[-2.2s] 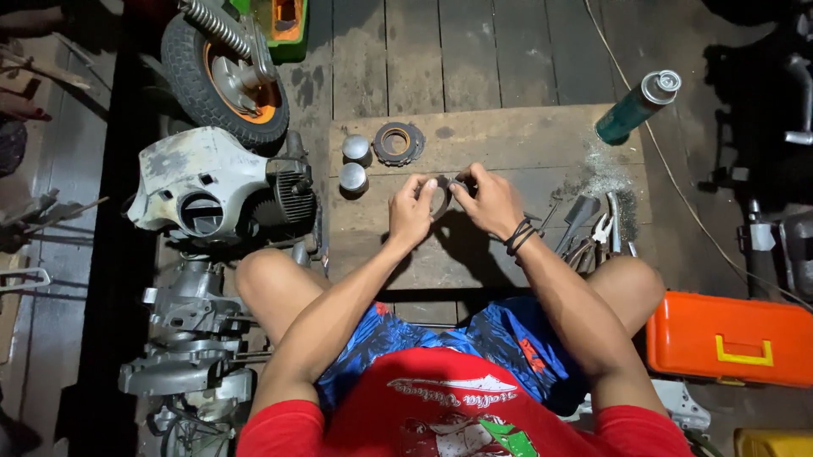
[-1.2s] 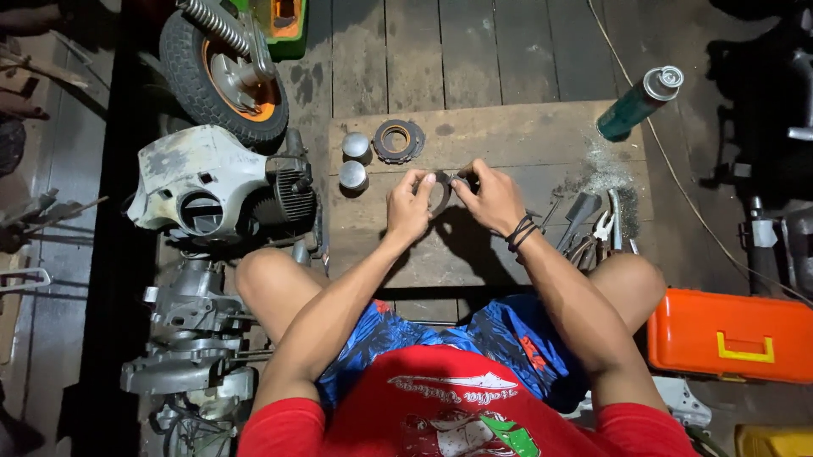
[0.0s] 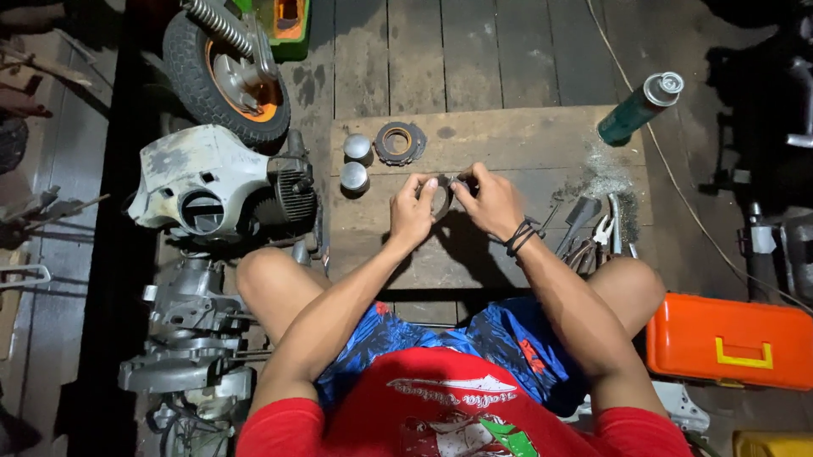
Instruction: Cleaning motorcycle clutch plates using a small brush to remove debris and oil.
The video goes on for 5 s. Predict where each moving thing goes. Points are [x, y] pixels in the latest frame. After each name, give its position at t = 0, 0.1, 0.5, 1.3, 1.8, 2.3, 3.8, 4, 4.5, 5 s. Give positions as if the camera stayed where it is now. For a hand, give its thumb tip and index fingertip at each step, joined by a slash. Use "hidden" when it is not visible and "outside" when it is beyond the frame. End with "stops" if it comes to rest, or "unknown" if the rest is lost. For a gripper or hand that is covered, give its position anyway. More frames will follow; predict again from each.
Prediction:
dark ring-shaped clutch plate: [436, 198] [433, 194] [432, 193] [434, 198] [433, 198] [431, 200] [537, 232] [538, 227] [512, 203] [434, 187]
small dark brush: [466, 182] [466, 181] [466, 181] [465, 182] [465, 183] [505, 171] hidden hidden hidden [501, 176]
left hand: [433, 182]/[437, 186] [429, 179]/[433, 182] [424, 179]/[429, 182] [431, 183]/[436, 188] [428, 182]/[433, 187] [420, 179]/[428, 186] [530, 213]/[535, 218] [533, 208]/[537, 214] [502, 182]/[508, 190] [433, 163]/[436, 169]
right hand: [458, 188]/[466, 181] [458, 189]/[466, 180] [459, 187]/[466, 179] [457, 187]/[465, 182] [457, 187]/[465, 181] [503, 178]/[507, 171] [602, 248]/[610, 247] [576, 247]/[587, 250] [571, 211]/[584, 221] [498, 184]/[501, 171]

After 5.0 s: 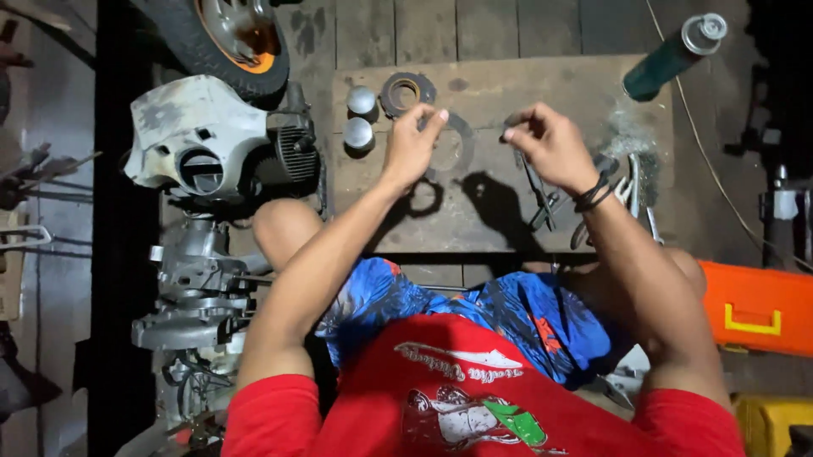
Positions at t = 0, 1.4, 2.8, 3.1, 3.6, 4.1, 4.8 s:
dark ring-shaped clutch plate: [443, 143] [430, 165] [429, 164] [423, 157] stops
small dark brush: [514, 128] [481, 127] [478, 128] [465, 151] [474, 143] [452, 160] [453, 155]
left hand: [442, 117]/[445, 123] [434, 138]/[435, 137] [429, 137]/[430, 138] [421, 131]/[423, 133] [423, 130]/[423, 133] [422, 127]/[419, 132] [416, 126]/[417, 130]
right hand: [512, 137]/[515, 123] [485, 130]/[492, 126] [481, 131]/[490, 127] [463, 154]/[468, 149] [470, 144]/[473, 137] [459, 167]/[464, 164] [457, 163]/[469, 162]

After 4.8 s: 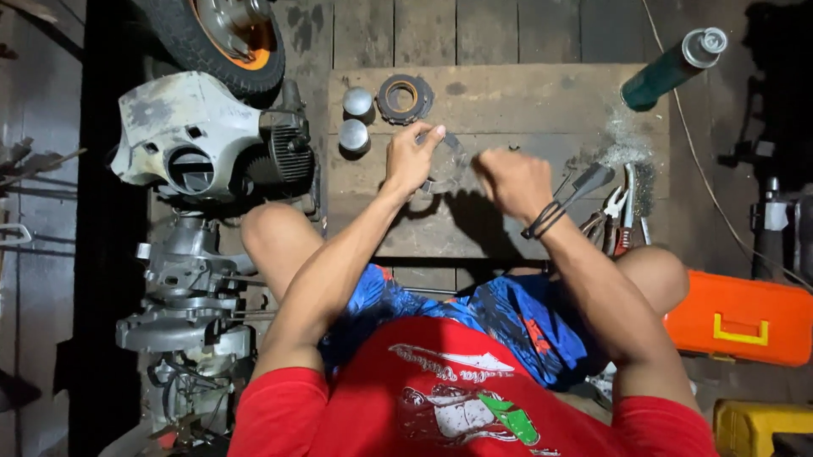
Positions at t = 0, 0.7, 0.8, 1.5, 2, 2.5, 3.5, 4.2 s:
small dark brush: [475, 163] [471, 170] [477, 161] [497, 148] [474, 156] [492, 150] [518, 129] [517, 135]
right hand: [479, 171]/[491, 171] [476, 175]/[486, 177] [479, 167]/[490, 168] [492, 152]/[496, 146] [476, 162]/[478, 150] [490, 157]/[492, 145] [514, 132]/[517, 132] [517, 138]/[515, 138]

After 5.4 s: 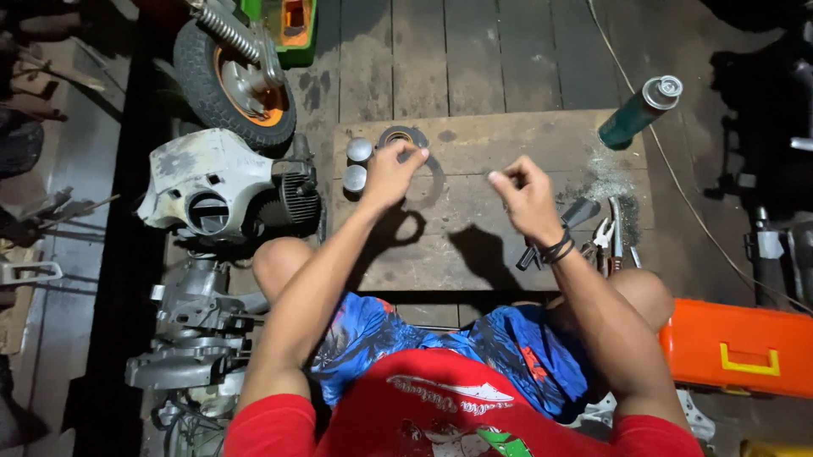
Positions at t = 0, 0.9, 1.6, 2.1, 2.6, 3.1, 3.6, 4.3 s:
dark ring-shaped clutch plate: [415, 180] [435, 167] [439, 148] [437, 153] [435, 157] stops
small dark brush: [506, 179] [487, 175] [501, 162] [460, 179] [466, 176] [469, 174] [464, 185] [466, 177]
left hand: [427, 153]/[422, 158] [411, 139]/[425, 143] [422, 160]/[428, 161] [423, 164]/[425, 166] [422, 165]/[426, 166] [420, 165]/[422, 169] stops
right hand: [493, 173]/[501, 181] [465, 179]/[474, 189] [494, 168]/[501, 158] [462, 184]/[465, 181] [468, 180]/[471, 180] [471, 178]/[475, 177] [464, 189]/[471, 190] [469, 181]/[476, 182]

